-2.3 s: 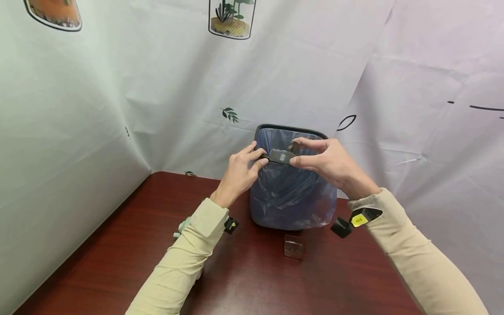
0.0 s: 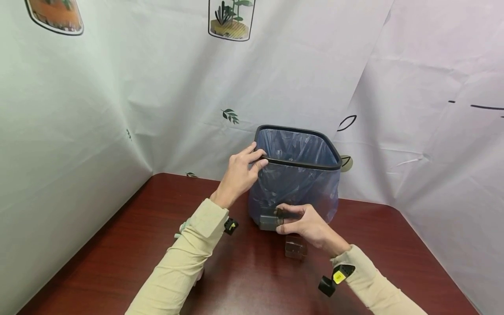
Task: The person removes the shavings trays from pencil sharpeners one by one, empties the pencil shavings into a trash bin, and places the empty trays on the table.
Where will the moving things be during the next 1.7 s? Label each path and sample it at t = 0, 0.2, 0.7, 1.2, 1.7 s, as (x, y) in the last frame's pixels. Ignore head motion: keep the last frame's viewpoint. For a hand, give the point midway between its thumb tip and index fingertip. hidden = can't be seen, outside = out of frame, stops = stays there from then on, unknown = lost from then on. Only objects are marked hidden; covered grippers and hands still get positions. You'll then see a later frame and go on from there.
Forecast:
translucent gray shavings tray: (272, 220) (270, 226) (266, 236) (263, 241) (262, 244)
right hand: (274, 221) (272, 226) (266, 238) (264, 244) (264, 247)

